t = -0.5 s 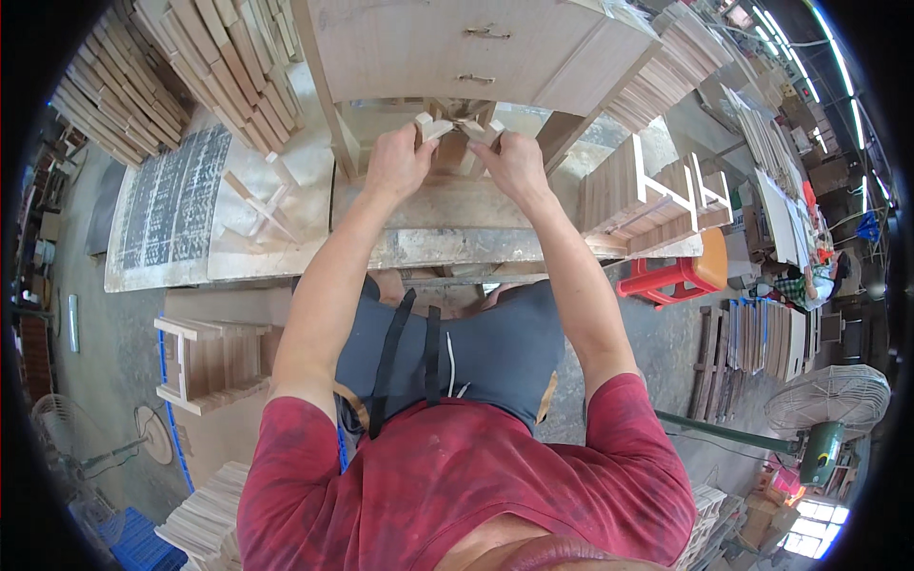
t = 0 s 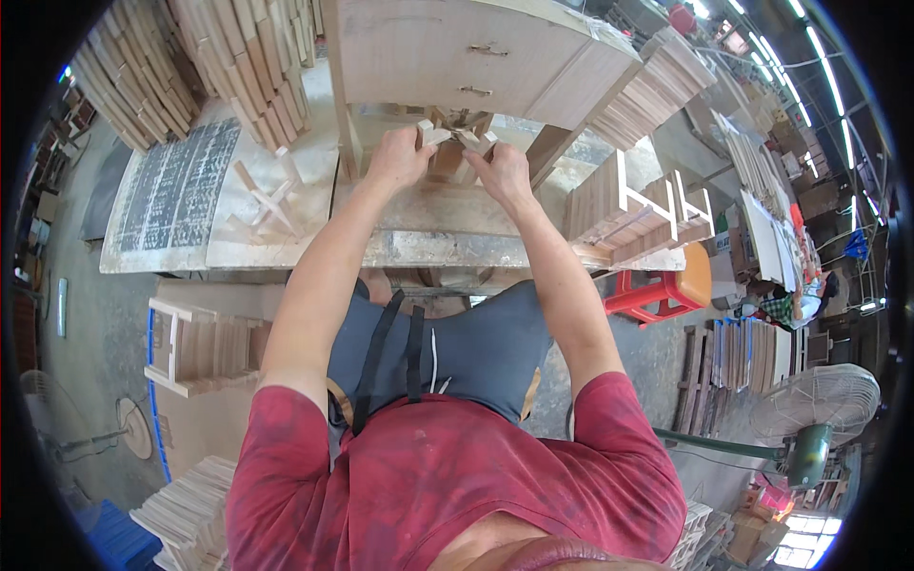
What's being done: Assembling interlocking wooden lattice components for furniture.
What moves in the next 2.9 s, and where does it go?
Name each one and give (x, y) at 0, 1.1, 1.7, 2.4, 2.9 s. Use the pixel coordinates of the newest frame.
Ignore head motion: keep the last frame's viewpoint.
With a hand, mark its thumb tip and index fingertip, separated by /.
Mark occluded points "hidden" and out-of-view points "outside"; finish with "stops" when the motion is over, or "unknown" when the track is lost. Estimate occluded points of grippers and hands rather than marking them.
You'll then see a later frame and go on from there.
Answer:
wooden cross lattice assembly: (456, 137) (243, 186) (261, 196) stops
H-shaped wooden piece: (693, 211) (693, 211) (693, 211) (680, 197) (675, 171)
left hand: (432, 147)/(418, 143) (254, 246)/(221, 226) (272, 230)/(249, 226) (246, 260)/(214, 250) (174, 370)/(152, 367)
right hand: (465, 151)/(487, 160) (287, 169)/(298, 157) (283, 216)/(309, 187) (643, 205)/(654, 179) (685, 210)/(689, 201)

